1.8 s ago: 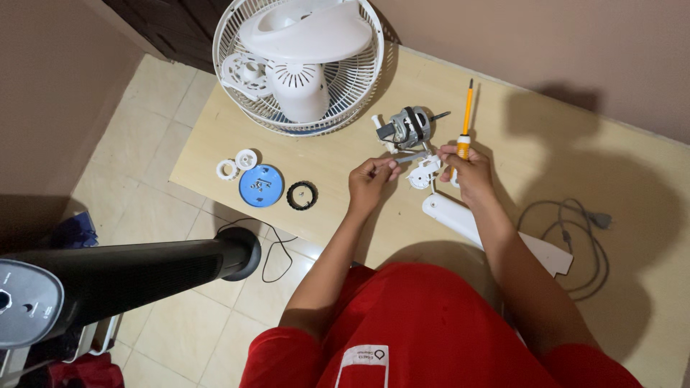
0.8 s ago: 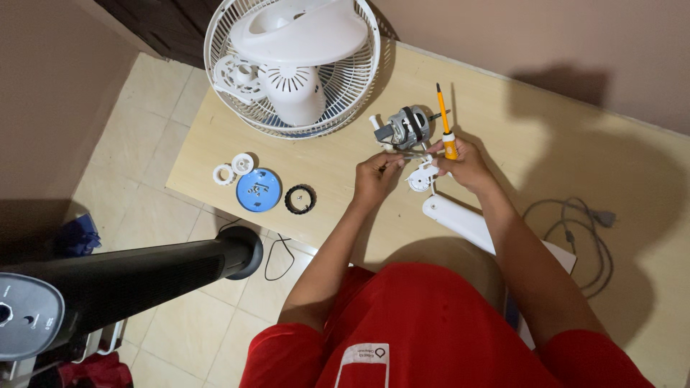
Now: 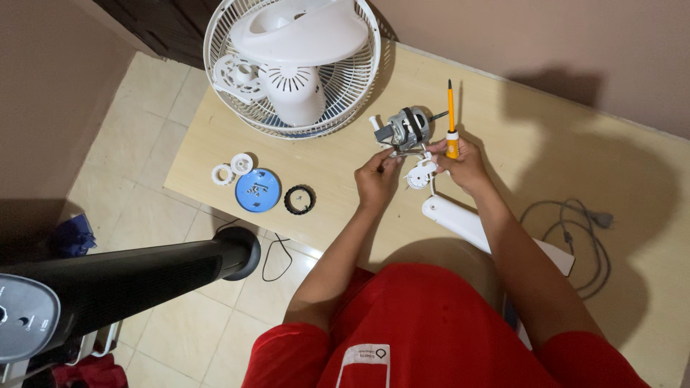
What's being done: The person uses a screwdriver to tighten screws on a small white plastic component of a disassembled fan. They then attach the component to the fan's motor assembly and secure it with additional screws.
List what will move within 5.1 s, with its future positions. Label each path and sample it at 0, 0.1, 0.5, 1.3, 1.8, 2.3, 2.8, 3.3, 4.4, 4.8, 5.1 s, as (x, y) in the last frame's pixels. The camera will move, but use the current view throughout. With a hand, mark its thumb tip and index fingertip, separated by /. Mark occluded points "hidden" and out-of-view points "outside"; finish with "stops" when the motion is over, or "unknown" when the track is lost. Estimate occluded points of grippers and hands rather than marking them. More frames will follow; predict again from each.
orange and white screwdriver: (452, 137) (452, 137) (452, 138) (457, 136) (455, 136) (489, 146) (495, 170) (556, 193) (578, 242) (555, 274) (546, 289)
small gray link arm: (409, 153) (409, 153) (410, 153) (411, 154) (409, 154) (369, 174) (309, 195) stops
white fan stand with black underside: (485, 234) (485, 234) (485, 234) (485, 234) (485, 234) (485, 234) (485, 234) (485, 234) (499, 252) (479, 260) (471, 262)
left hand: (398, 158)/(392, 150) (398, 157)/(393, 149) (398, 158)/(392, 151) (400, 156)/(392, 153) (400, 159)/(396, 157) (357, 191)/(356, 188) (306, 216)/(303, 209) (385, 213)/(382, 203) (493, 337)/(491, 278) (457, 336)/(455, 273) (434, 327)/(434, 267)
right hand: (436, 157)/(437, 149) (436, 157)/(438, 149) (435, 157)/(437, 149) (438, 157)/(442, 149) (437, 158)/(438, 149) (464, 166)/(469, 155) (472, 186)/(477, 177) (530, 205)/(528, 198) (542, 243)/(555, 249) (520, 269)/(530, 268) (507, 276)/(519, 280)

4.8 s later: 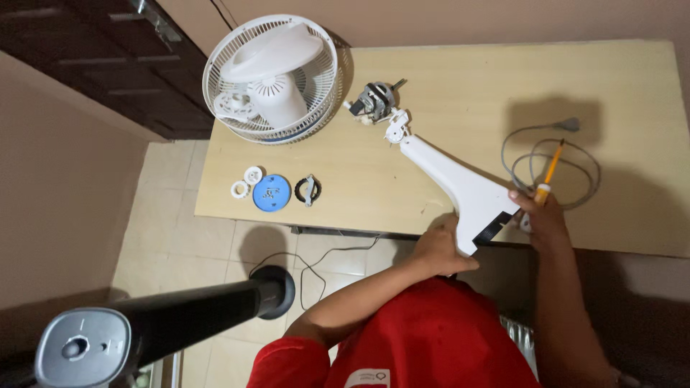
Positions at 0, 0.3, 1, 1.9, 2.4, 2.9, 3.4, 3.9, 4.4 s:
orange and white screwdriver: (543, 188) (542, 205) (550, 176) (522, 155) (492, 167) (461, 190) (460, 199) (476, 240) (486, 221)
white fan stand with black underside: (472, 195) (469, 199) (474, 185) (450, 168) (424, 163) (406, 169) (430, 155) (432, 159) (424, 146)
gray metal fan motor: (375, 100) (375, 100) (373, 95) (377, 65) stops
left hand: (476, 265)/(457, 215) (453, 264)/(437, 216) (368, 113)/(359, 107) (393, 117)/(385, 106) (394, 216)/(389, 188) (378, 186)/(368, 173) (434, 162)/(425, 142) (439, 170)/(431, 146) (410, 132)/(408, 115)
right hand: (512, 194)/(522, 192) (505, 206)/(518, 208) (516, 184)/(529, 186) (486, 157)/(500, 163) (457, 166)/(474, 170) (447, 187)/(446, 190) (453, 199)/(442, 204) (485, 252)/(466, 244) (499, 248)/(508, 228)

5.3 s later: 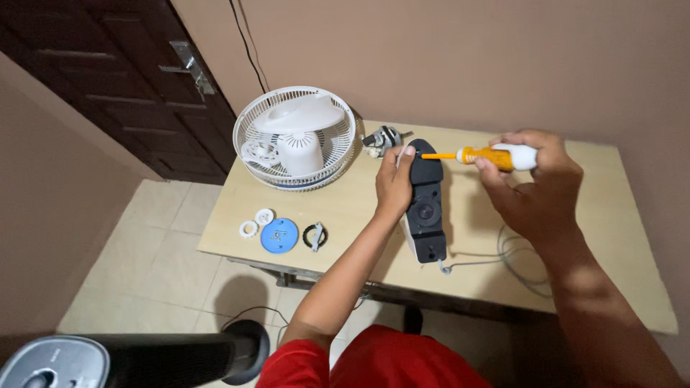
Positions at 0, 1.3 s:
orange and white screwdriver: (468, 155) (434, 93)
left hand: (409, 149)/(411, 151) (400, 136)/(404, 142)
right hand: (481, 160)/(510, 142) (429, 74)/(457, 68)

